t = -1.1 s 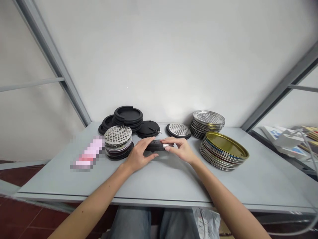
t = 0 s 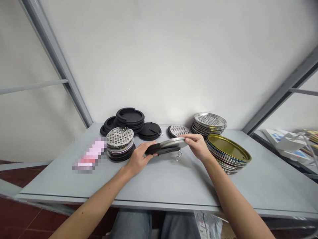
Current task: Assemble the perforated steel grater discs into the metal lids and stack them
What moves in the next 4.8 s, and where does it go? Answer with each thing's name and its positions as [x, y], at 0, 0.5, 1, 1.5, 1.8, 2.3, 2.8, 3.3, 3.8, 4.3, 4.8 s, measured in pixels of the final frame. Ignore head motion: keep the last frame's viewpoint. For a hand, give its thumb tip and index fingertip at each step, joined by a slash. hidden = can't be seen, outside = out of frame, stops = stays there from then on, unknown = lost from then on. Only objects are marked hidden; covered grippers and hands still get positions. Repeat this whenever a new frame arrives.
black plastic round holder: [161, 149] [154, 145] [147, 138] [152, 139] [155, 141] [159, 146] [171, 138] [163, 142] [164, 143] [162, 146] [164, 125]
perforated silver metal lid: [173, 140] [178, 127] [168, 139] [158, 152] [160, 150] [158, 155] stops
shallow solid metal lid: [173, 144] [179, 135] [169, 145] hidden hidden hidden hidden hidden hidden hidden hidden
left hand: [154, 153]/[156, 143] [143, 150]/[142, 141] [141, 148]/[136, 142] [147, 147]/[144, 142] [148, 148]/[150, 142] [153, 152]/[158, 146] [153, 149]/[153, 137] [156, 153]/[160, 144] [155, 150]/[157, 139] [158, 155]/[160, 146] [152, 143]/[155, 138]
right hand: [183, 139]/[179, 137] [195, 128]/[190, 128] [179, 139]/[177, 137] [153, 171]/[150, 166] [159, 163]/[156, 159] [170, 148]/[169, 145] [185, 136]/[185, 132] [174, 150]/[175, 136] [170, 151]/[168, 144] [168, 155]/[163, 146] [174, 136]/[169, 132]

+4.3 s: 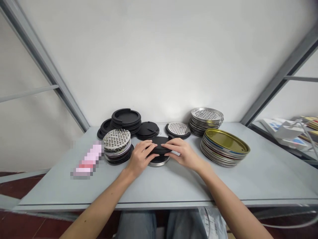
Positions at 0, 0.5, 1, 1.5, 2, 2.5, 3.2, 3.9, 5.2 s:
black plastic round holder: [160, 145] [160, 124] [135, 106] [128, 115] stops
left hand: [157, 154]/[158, 145] [148, 143]/[151, 138] [120, 116]/[120, 111] [123, 120]/[123, 113] [116, 116]/[117, 112] [120, 120]/[117, 113] [119, 121]/[115, 112] [119, 121]/[116, 113] [163, 160]/[161, 143]
right hand: [167, 153]/[161, 145] [171, 134]/[166, 131] [149, 114]/[144, 113] [145, 117]/[138, 113] [137, 116]/[138, 107] [129, 120]/[134, 110] [133, 117]/[138, 110] [130, 121]/[137, 111] [170, 135]/[166, 136]

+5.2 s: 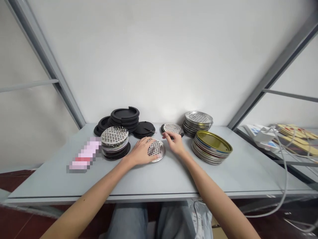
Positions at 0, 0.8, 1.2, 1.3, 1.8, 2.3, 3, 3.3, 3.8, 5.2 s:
perforated silver metal lid: [154, 149] [155, 147] [154, 144] [154, 144] [155, 144] [156, 146] [156, 147] [155, 141] [154, 138] hidden
left hand: [158, 157]/[156, 141] [157, 159]/[157, 145] [154, 149]/[155, 142] [154, 149]/[154, 142] [155, 150]/[155, 142] [156, 153]/[156, 143] [156, 152]/[155, 141] [154, 147]/[154, 140] [151, 142]/[152, 138] [148, 144]/[153, 145]
right hand: [166, 134]/[162, 135] [162, 139]/[160, 138] [161, 148]/[157, 141] [161, 147]/[158, 141] [161, 147]/[158, 141] [162, 150]/[158, 140] [162, 149]/[158, 140] [163, 147]/[159, 137] [168, 136]/[164, 132] unknown

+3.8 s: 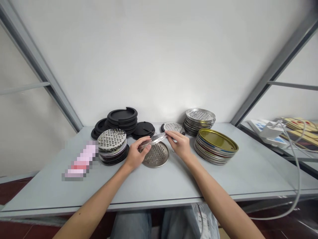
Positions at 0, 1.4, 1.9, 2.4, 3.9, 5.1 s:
perforated silver metal lid: [153, 140] hidden [201, 114] hidden [201, 114] [201, 114]
shallow solid metal lid: [156, 156] [156, 156] [156, 156] [156, 156] [155, 157] [161, 162]
perforated steel grater disc: [156, 154] [156, 154] [156, 154] [156, 154] [155, 155] [161, 161]
left hand: [150, 144]/[151, 140] [147, 147]/[152, 148] [146, 147]/[151, 148] [148, 149]/[150, 147] [151, 152]/[150, 143] [156, 158]/[155, 149]

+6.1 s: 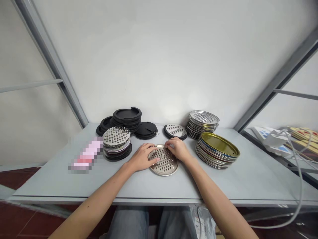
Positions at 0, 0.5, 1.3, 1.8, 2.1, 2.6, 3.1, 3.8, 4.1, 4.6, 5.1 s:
left hand: [158, 160]/[159, 150] [158, 160]/[159, 150] [158, 161]/[159, 150] [158, 162]/[160, 149] [158, 162]/[160, 149] [158, 164]/[160, 150] [158, 163]/[159, 151] [158, 163]/[160, 151] [158, 163]/[159, 152] [158, 163]/[160, 148] [158, 163]/[158, 143]

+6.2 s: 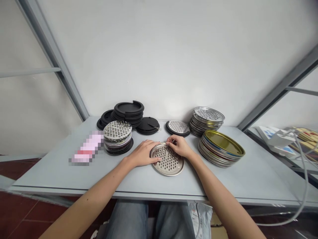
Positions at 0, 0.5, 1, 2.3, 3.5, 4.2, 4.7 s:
perforated steel grater disc: [167, 159] [163, 155] [164, 155] [165, 154] [167, 148] [162, 144] [160, 146]
left hand: [161, 160]/[162, 144] [158, 154]/[158, 143] [160, 159]/[161, 146] [162, 160]/[162, 141] [162, 166]/[161, 137] [161, 161]/[157, 132] [162, 162]/[158, 132]
right hand: [168, 142]/[168, 144] [173, 140]/[172, 141] [167, 145]/[166, 146] [168, 140]/[168, 133] [173, 136]/[175, 131] [171, 135]/[172, 129] [170, 137]/[168, 131]

